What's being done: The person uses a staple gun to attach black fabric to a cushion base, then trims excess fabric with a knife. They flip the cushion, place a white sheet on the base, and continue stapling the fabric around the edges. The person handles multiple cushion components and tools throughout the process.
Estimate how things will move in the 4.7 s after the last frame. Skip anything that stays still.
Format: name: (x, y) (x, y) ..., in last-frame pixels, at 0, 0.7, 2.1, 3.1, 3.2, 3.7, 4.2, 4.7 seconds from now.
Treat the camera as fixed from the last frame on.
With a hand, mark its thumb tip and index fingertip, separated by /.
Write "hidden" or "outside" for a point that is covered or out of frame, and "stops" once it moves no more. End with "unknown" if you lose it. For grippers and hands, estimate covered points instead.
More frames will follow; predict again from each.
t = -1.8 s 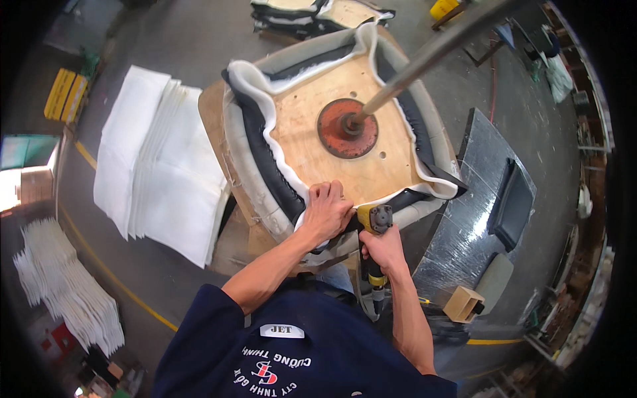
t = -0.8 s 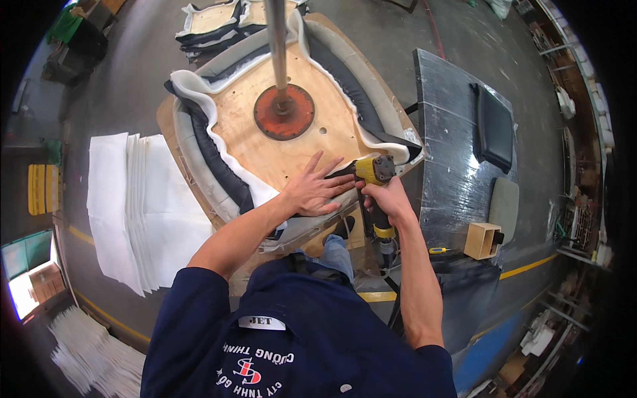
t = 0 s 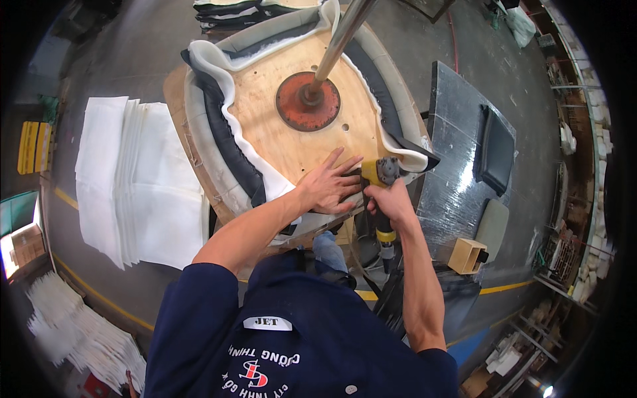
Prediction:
yellow and black pneumatic staple gun: (380, 178) (376, 172) (356, 185) (377, 238) (386, 251) (408, 246) (416, 231) (427, 230)
black seat cushion with plywood base: (304, 117) (305, 111) (306, 112) (308, 113) (311, 113) (297, 113) (276, 108) (300, 109)
padded gray cushion mold with yellow center: (301, 125) (301, 125) (301, 125) (301, 125) (309, 123) (301, 129) (287, 120) (295, 120)
left hand: (353, 204)/(363, 185) (346, 203)/(358, 180) (343, 210)/(346, 184) (305, 214)/(318, 200) (291, 208)/(307, 198) (268, 192)/(265, 178) (253, 194)/(229, 181) (240, 179)/(226, 157)
right hand: (368, 191)/(366, 189) (367, 183)/(365, 179) (350, 194)/(349, 189) (370, 245)/(375, 215) (379, 259)/(389, 230) (405, 241)/(417, 245) (413, 228)/(425, 234) (403, 175)/(420, 160)

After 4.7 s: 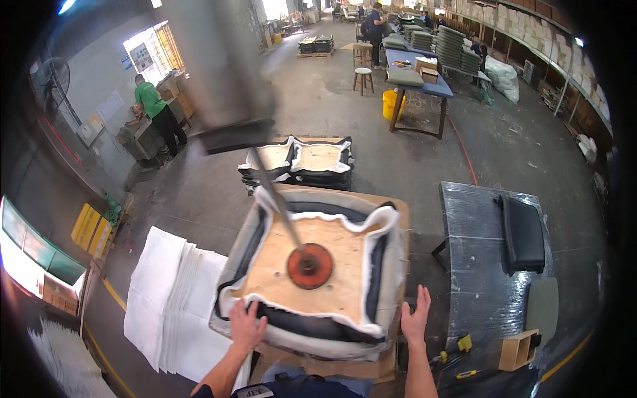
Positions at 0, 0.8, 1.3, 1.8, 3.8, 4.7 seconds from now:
black seat cushion with plywood base: (311, 269) (309, 263) (306, 265) (309, 266) (289, 271) (321, 292)
left hand: (265, 320)/(255, 303) (242, 286)/(235, 270) (242, 295)/(238, 282) (240, 296)/(235, 283) (183, 258)/(202, 267) (209, 286)/(216, 275)
right hand: (407, 306)/(422, 288) (378, 312)/(391, 298) (384, 312)/(394, 298) (382, 309)/(392, 294) (423, 313)/(432, 299) (423, 307)/(430, 279)

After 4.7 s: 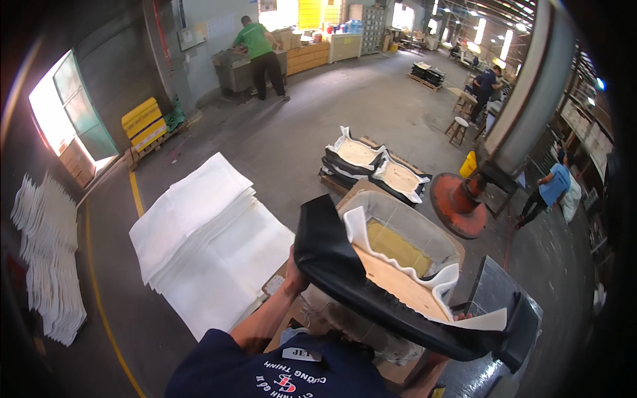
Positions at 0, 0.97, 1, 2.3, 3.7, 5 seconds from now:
black seat cushion with plywood base: (400, 292) (423, 344) (419, 342) (401, 320) (489, 300) (491, 303)
padded gray cushion mold with yellow center: (390, 257) (390, 257) (390, 257) (390, 257) (389, 271) (384, 273)
left hand: (295, 246)/(305, 240) (389, 254)/(395, 257) (391, 251)/(395, 255) (346, 281)/(345, 279) (428, 319)/(428, 318) (393, 341)/(408, 327)
right hand: (457, 332)/(466, 314) (467, 391)/(458, 379) (467, 384)/(457, 373) (428, 377)/(416, 375) (483, 325)/(472, 335) outside

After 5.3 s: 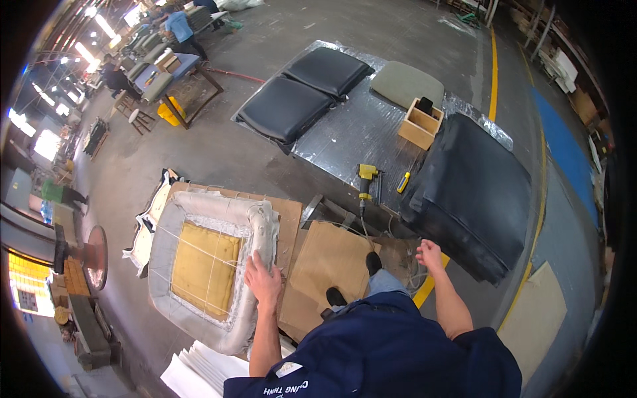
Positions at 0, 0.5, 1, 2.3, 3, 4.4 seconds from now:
black fabric sheet: (474, 194) (474, 194) (474, 194) (475, 195) (474, 194) (459, 227)
left hand: (274, 267)/(255, 252) (337, 245)/(329, 233) (379, 252)/(375, 241) (370, 258)/(364, 249) (327, 261)/(319, 247) (290, 292)/(274, 271)
right hand: (423, 243)/(422, 241) (437, 205)/(450, 190) (427, 205)/(440, 189) (435, 197)/(436, 188) (493, 197)/(491, 198) (553, 360)/(565, 341)

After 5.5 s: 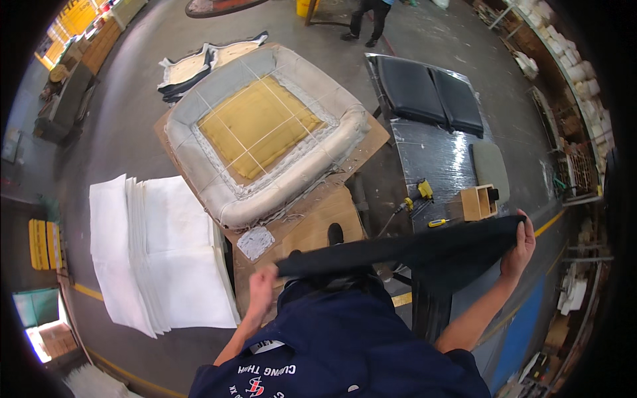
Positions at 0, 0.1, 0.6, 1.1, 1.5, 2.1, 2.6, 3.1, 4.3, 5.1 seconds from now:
black fabric sheet: (418, 254) (383, 240) (313, 236) (314, 247) (304, 263) (287, 284) (313, 263) (324, 256) (248, 142) (210, 80)
left hand: (271, 269)/(278, 270) (244, 241)/(255, 243) (330, 244)/(320, 254) (309, 254)/(305, 274) (307, 276)/(306, 297) (198, 349)/(224, 362) (204, 324)/(227, 343) (199, 318)/(223, 337) (186, 199)/(200, 202) (130, 77)/(136, 77)
right hand: (521, 221)/(518, 209) (510, 201)/(503, 189) (348, 245)/(334, 219) (328, 251)/(307, 232) (320, 248)/(300, 250) (331, 214)/(329, 216) (358, 198)/(366, 205) (389, 215)/(392, 217) (347, 191)/(350, 202) (304, 28)/(296, 32)

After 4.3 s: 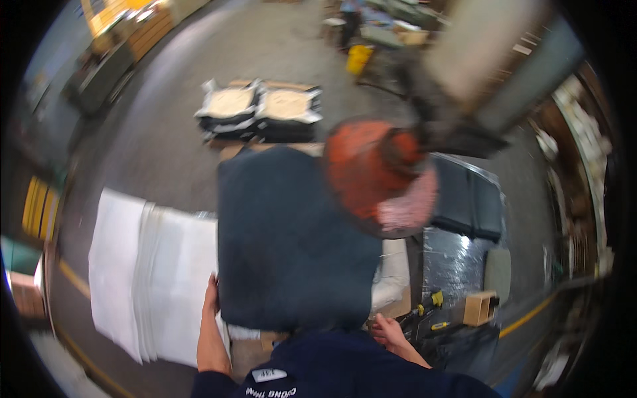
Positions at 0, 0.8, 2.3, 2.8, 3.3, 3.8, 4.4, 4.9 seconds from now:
black fabric sheet: (294, 239) (281, 186) (294, 90) (306, 226) (305, 231) (288, 68) (304, 227) (307, 240)
left hand: (214, 272)/(226, 274) (178, 131)/(185, 131) (166, 83)/(168, 86) (210, 262)/(205, 260) (209, 248)/(212, 240) (164, 71)/(180, 70) (203, 252)/(202, 250) (208, 280)/(209, 277)
right hand: (378, 315)/(377, 322) (398, 156)/(389, 157) (444, 85)/(434, 84) (424, 231)/(418, 233) (412, 227)/(405, 230) (452, 98)/(444, 102) (403, 238)/(399, 239) (410, 268)/(409, 265)

